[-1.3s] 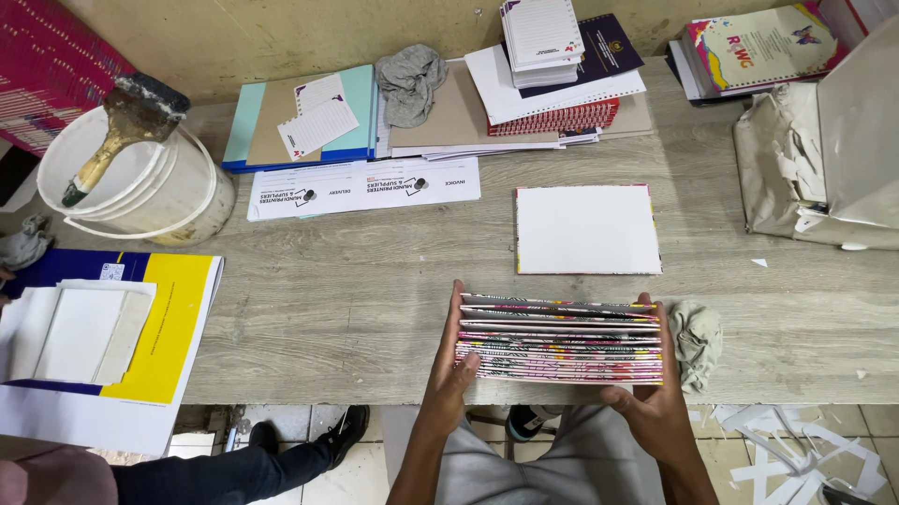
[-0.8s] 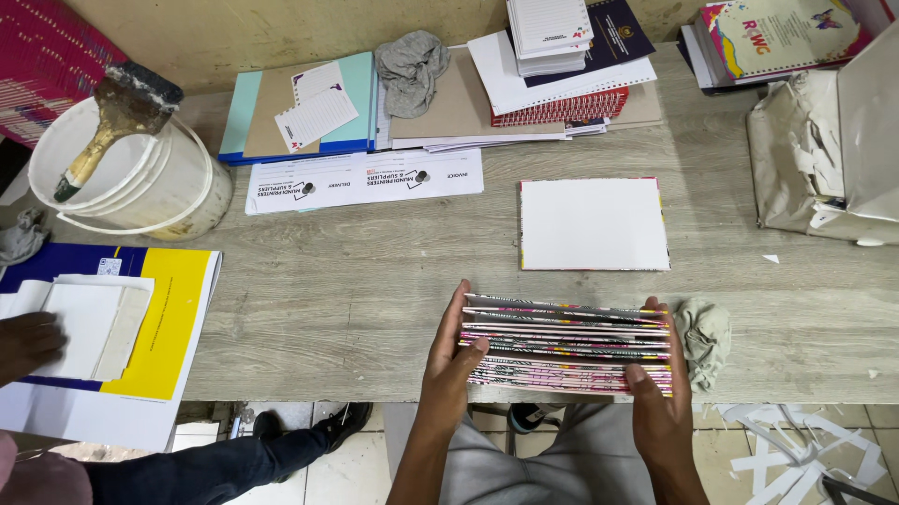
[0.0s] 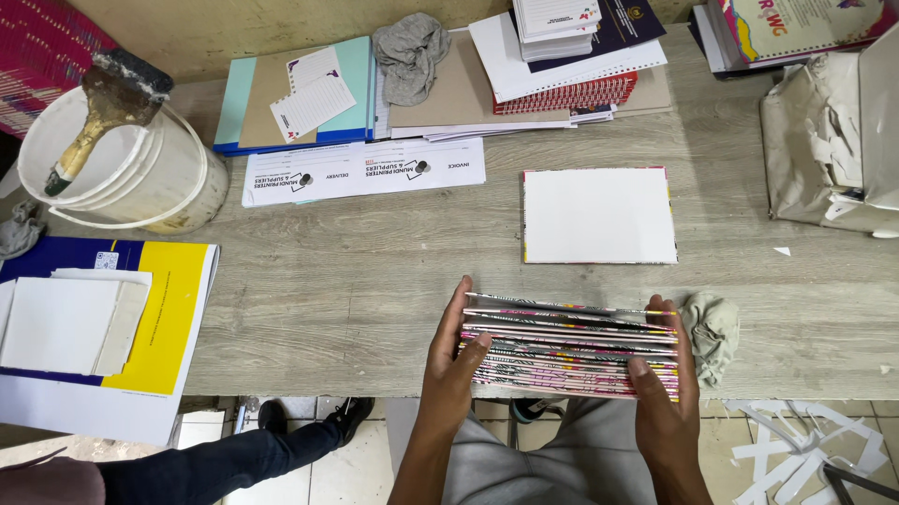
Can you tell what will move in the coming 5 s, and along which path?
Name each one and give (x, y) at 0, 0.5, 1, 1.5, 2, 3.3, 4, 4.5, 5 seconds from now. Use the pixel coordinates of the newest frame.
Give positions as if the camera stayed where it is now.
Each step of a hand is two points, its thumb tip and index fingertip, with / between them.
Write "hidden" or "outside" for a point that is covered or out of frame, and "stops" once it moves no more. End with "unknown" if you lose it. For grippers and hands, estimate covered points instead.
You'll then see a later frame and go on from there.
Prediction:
left hand: (485, 332)/(465, 280) (488, 333)/(469, 282) (487, 328)/(473, 288) (488, 317)/(482, 298) (490, 315)/(483, 299) (493, 321)/(484, 303) (487, 328)/(479, 309) (489, 322)/(479, 301) (495, 314)/(487, 297)
right hand: (641, 361)/(664, 306) (637, 357)/(663, 306) (635, 362)/(662, 305) (609, 361)/(620, 325) (505, 396)/(521, 341) (497, 387)/(528, 355) (548, 424)/(538, 413) (511, 438)/(515, 390) (636, 426)/(699, 294)

